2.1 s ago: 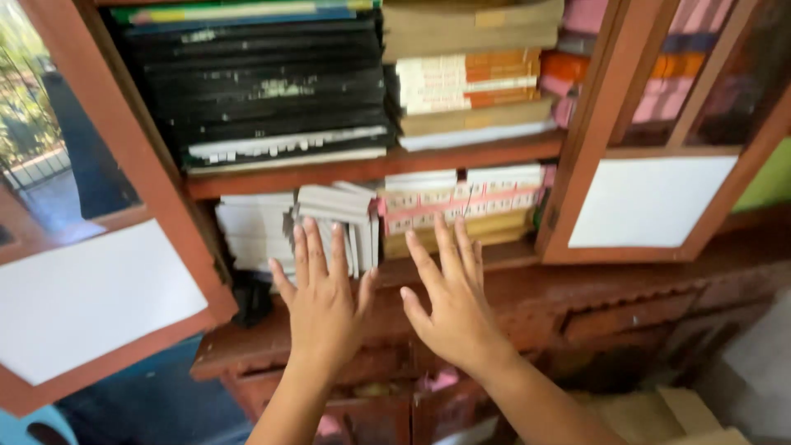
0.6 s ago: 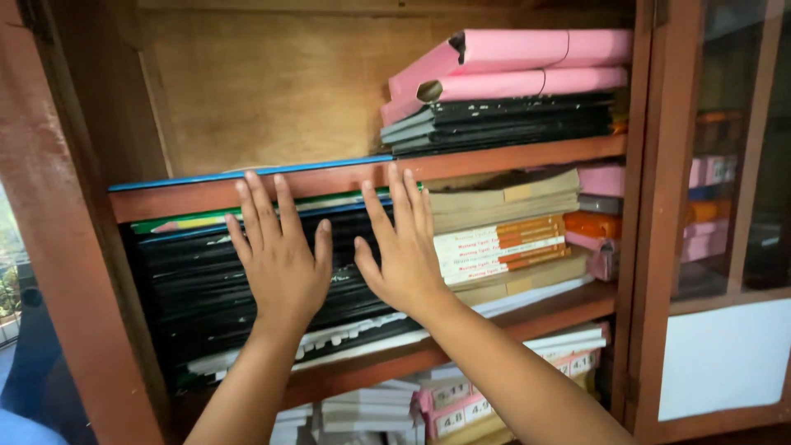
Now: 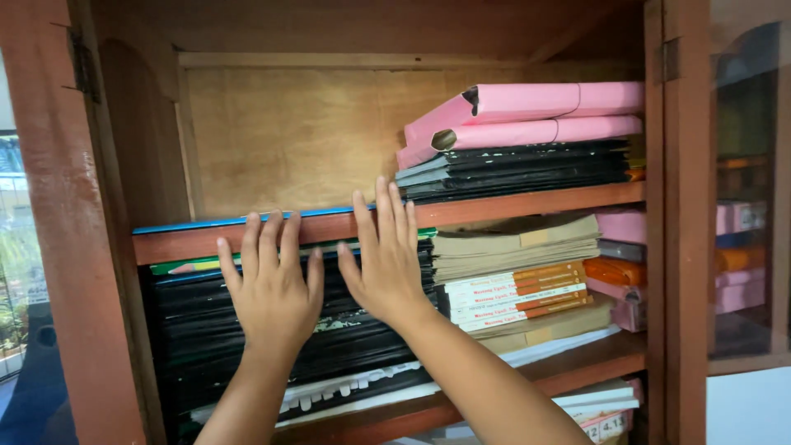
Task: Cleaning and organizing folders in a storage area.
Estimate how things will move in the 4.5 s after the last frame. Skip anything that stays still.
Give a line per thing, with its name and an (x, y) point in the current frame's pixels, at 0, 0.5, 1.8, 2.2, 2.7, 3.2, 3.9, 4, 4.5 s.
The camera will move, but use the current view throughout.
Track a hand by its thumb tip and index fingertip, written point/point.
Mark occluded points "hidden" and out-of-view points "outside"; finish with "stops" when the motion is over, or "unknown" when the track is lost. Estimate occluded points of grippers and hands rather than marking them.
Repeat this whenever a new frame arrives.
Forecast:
blue plastic folder: (269, 215) (262, 215) (273, 195) (277, 199) (282, 199) (273, 209) (268, 210) (273, 206) (297, 195)
left hand: (320, 248)/(298, 214) (312, 222)/(292, 204) (320, 222)/(310, 196) (325, 219)/(308, 193) (323, 209)/(303, 192) (314, 210)/(293, 208) (342, 197)/(332, 194) (341, 198)/(334, 190) (342, 195)/(337, 172)
right hand: (341, 245)/(354, 193) (336, 231)/(358, 182) (382, 209)/(386, 209) (375, 188)/(393, 205) (376, 189)/(380, 188) (376, 197)/(373, 195) (374, 197)/(385, 198) (374, 196)/(390, 195) (403, 139)/(407, 151)

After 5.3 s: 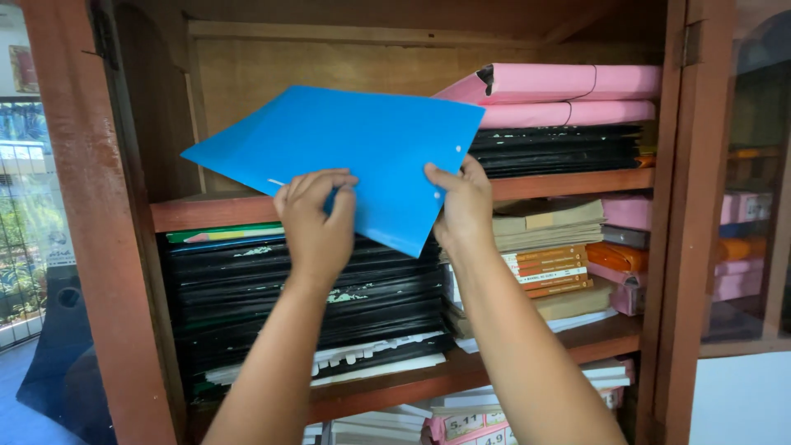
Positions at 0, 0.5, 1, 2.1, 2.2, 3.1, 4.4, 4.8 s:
blue plastic folder: (342, 151) (333, 162) (344, 161) (358, 240) (361, 243) (450, 397) outside outside
left hand: (347, 191)/(361, 183) (385, 209)/(357, 174) (398, 223)/(377, 178) (358, 281)/(318, 249) (360, 287)/(321, 253) outside/(400, 422) outside outside
right hand: (429, 167)/(446, 153) (424, 244)/(466, 224) (408, 202)/(423, 157) (407, 254)/(450, 206) (411, 261)/(453, 211) (520, 406)/(549, 354) outside outside

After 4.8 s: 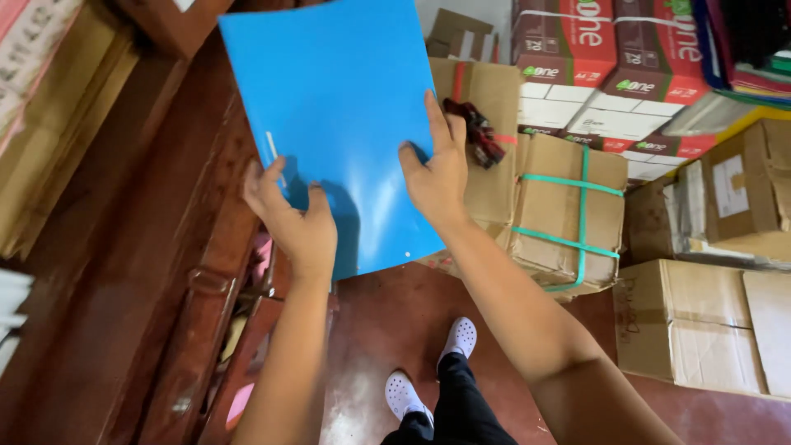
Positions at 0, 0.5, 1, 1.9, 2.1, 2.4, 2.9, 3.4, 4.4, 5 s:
blue plastic folder: (346, 133) (438, 135) (468, 120) (455, 127) (455, 124) (458, 121) (461, 121) (463, 120) (481, 116) (478, 124)
red and black cloth: (478, 133) hidden hidden (536, 101) (535, 57) (454, 103) (499, 54) (487, 49) (425, 100) (471, 126)
left hand: (316, 182)/(285, 156) (401, 156)/(389, 134) (432, 137)/(426, 116) (424, 144)/(422, 128) (425, 142)/(421, 124) (425, 142)/(418, 124) (432, 134)/(428, 113) (437, 127)/(429, 112) (446, 130)/(432, 107) (437, 134)/(437, 116)
right hand: (406, 146)/(427, 90) (476, 145)/(499, 112) (506, 133)/(509, 112) (546, 103)/(555, 91) (531, 61)/(545, 40) (468, 135)/(466, 118) (478, 95)/(487, 76) (472, 87)/(475, 69) (443, 135)/(434, 114) (471, 168)/(474, 140)

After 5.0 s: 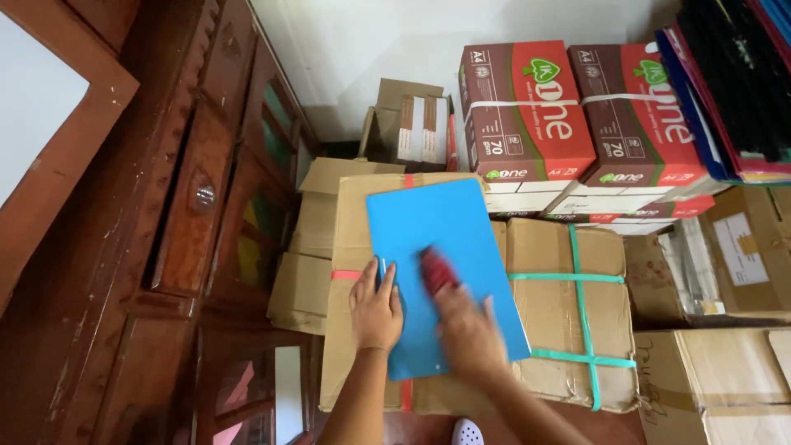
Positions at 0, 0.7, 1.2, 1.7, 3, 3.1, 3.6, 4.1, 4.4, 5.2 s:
red and black cloth: (438, 272) (484, 288) (390, 248) (416, 274) (441, 288) (491, 269) (489, 291) (520, 309) (521, 308) (539, 336)
left hand: (395, 289)/(392, 265) (393, 292)/(386, 270) (402, 300)/(378, 267) (403, 294)/(395, 266) (405, 299)/(398, 271) (408, 301)/(401, 272) (456, 334)/(441, 299) (485, 344)/(474, 309) (492, 361)/(475, 309) (501, 362)/(478, 312)
right hand: (443, 330)/(443, 293) (472, 345)/(474, 308) (405, 296)/(389, 263) (415, 332)/(414, 297) (439, 348)/(448, 306) (475, 325)/(487, 288) (485, 345)/(484, 313) (530, 299)/(521, 291) (515, 308)/(511, 294) (507, 360)/(524, 320)

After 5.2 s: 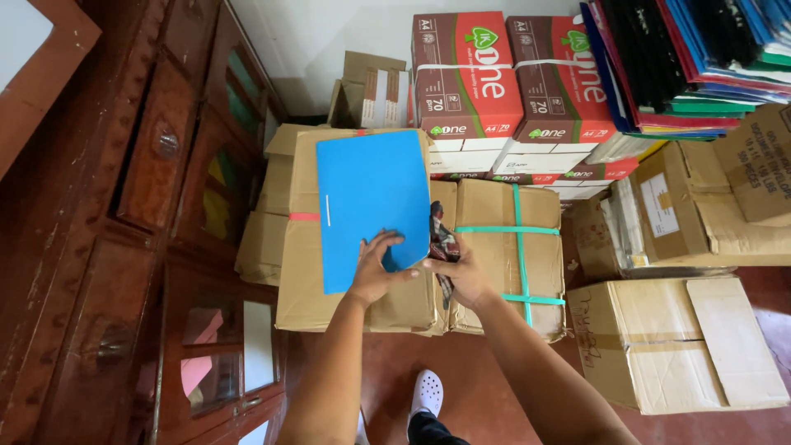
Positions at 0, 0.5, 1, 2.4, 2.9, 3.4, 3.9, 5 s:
blue plastic folder: (374, 206) (376, 207) (374, 211) (356, 207) (352, 204) (355, 197) (355, 199) (342, 214)
red and black cloth: (444, 245) (445, 245) (444, 245) (347, 238) (366, 223) (362, 176) (385, 168) (360, 256)
left hand: (422, 277)/(405, 239) (422, 277)/(407, 239) (426, 278)/(405, 242) (254, 254)/(249, 264) (359, 233)/(355, 215) (352, 241)/(347, 212) (357, 241)/(358, 208) (330, 238)/(327, 216)
right hand: (417, 265)/(432, 233) (426, 263)/(438, 247) (429, 258)/(450, 244) (354, 289)/(337, 258) (383, 269)/(372, 251) (372, 217)/(360, 192) (396, 203)/(390, 181) (353, 310)/(350, 278)

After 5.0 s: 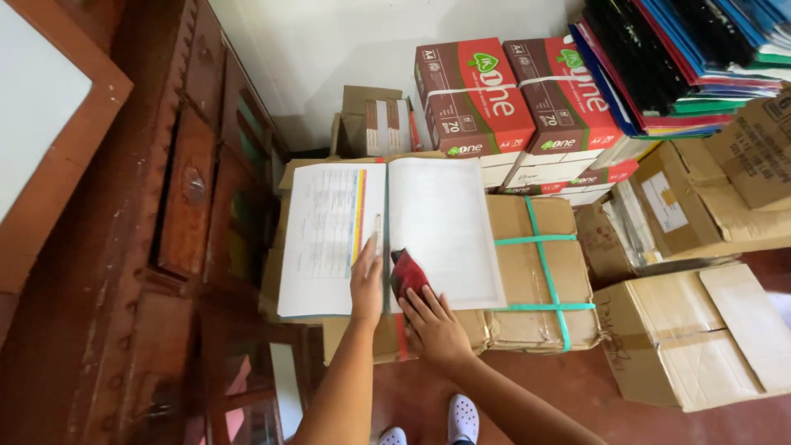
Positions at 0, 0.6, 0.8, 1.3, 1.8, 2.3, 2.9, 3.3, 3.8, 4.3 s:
blue plastic folder: (387, 235) (393, 229) (395, 228) (392, 223) (400, 231) (401, 233) (390, 237) (383, 227) (469, 208) (466, 213)
red and black cloth: (408, 276) (406, 207) (412, 160) (404, 228) (415, 248) (409, 255) (419, 250) (434, 265) (506, 299) (525, 277)
left hand: (380, 260)/(373, 239) (373, 252)/(372, 230) (371, 254)/(377, 234) (371, 252)/(375, 231) (397, 270)/(399, 248) (351, 289)/(322, 283) (328, 288)/(290, 286) (372, 265)/(345, 242) (486, 291)/(504, 272) (487, 281)/(490, 249)
right hand: (407, 332)/(400, 299) (393, 244)/(400, 220) (399, 199)/(403, 175) (388, 277)/(399, 250) (400, 301)/(405, 267) (416, 301)/(401, 274) (423, 286)/(415, 261) (442, 269)/(439, 246) (524, 230)/(507, 233) (504, 245)/(502, 229)

